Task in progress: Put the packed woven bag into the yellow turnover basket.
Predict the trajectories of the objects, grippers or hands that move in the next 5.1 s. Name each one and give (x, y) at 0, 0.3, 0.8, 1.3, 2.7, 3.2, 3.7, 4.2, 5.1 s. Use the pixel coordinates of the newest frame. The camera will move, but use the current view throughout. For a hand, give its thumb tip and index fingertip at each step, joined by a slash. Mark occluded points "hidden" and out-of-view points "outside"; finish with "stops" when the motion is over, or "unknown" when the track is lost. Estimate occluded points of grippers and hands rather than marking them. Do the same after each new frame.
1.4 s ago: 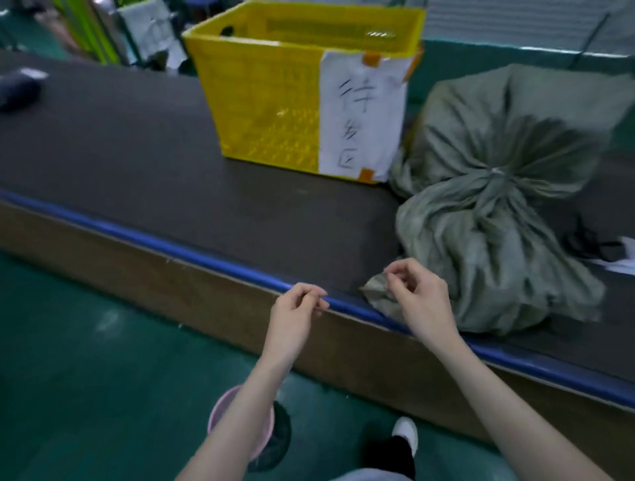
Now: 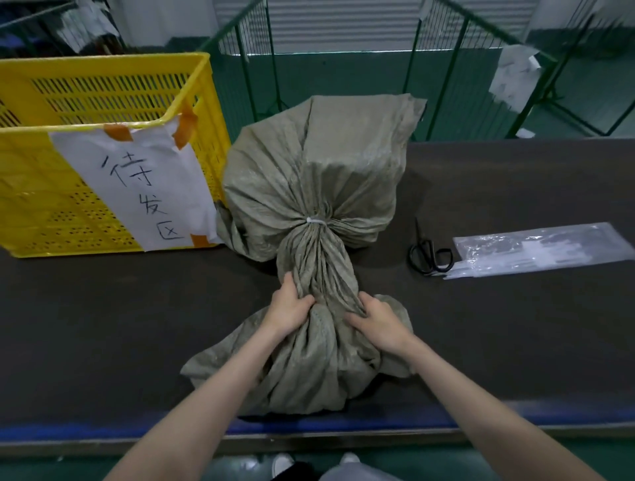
gray-green tied woven bag: (316, 233) (300, 229) (275, 215) (274, 216) (326, 177) (332, 181) (337, 180) (334, 183) outside
left hand: (312, 296)/(299, 273) (266, 266)/(274, 238) (258, 271)/(252, 234) (253, 297)/(196, 253) (247, 174)/(247, 161) (270, 182)/(279, 166) (300, 176)/(303, 132) (303, 158)/(302, 143) outside
right hand: (341, 312)/(343, 301) (336, 256)/(341, 230) (309, 250)/(297, 225) (297, 237)/(292, 218) (344, 121)/(334, 93) (364, 152)/(369, 111) (384, 146)/(373, 129) (390, 151)/(384, 128) outside

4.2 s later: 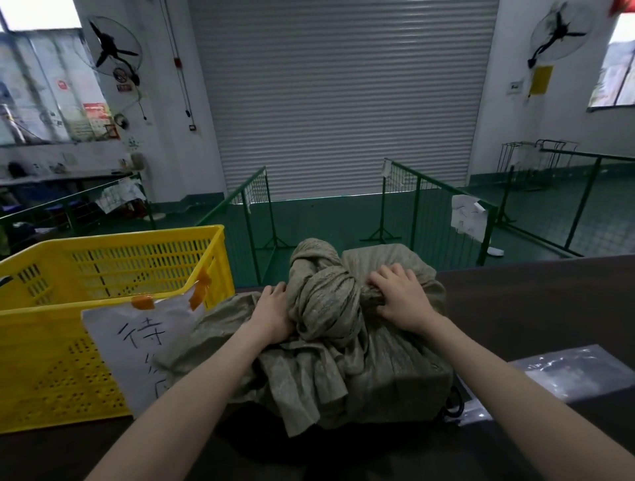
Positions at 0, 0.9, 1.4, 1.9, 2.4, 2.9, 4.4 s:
gray-green tied woven bag: (332, 337) (301, 191) (110, 146) outside (47, 255) (67, 276) (76, 279)
left hand: (302, 313)/(301, 298) (248, 166)/(248, 164) (35, 111)/(39, 106) outside (2, 233)/(4, 192) (17, 266)/(35, 246) (20, 296)/(40, 283)
right hand: (377, 302)/(369, 284) (384, 187)/(376, 167) (224, 116)/(210, 104) (64, 173)/(50, 162) (122, 227)/(116, 215) (114, 278)/(128, 245) (101, 298)/(114, 284)

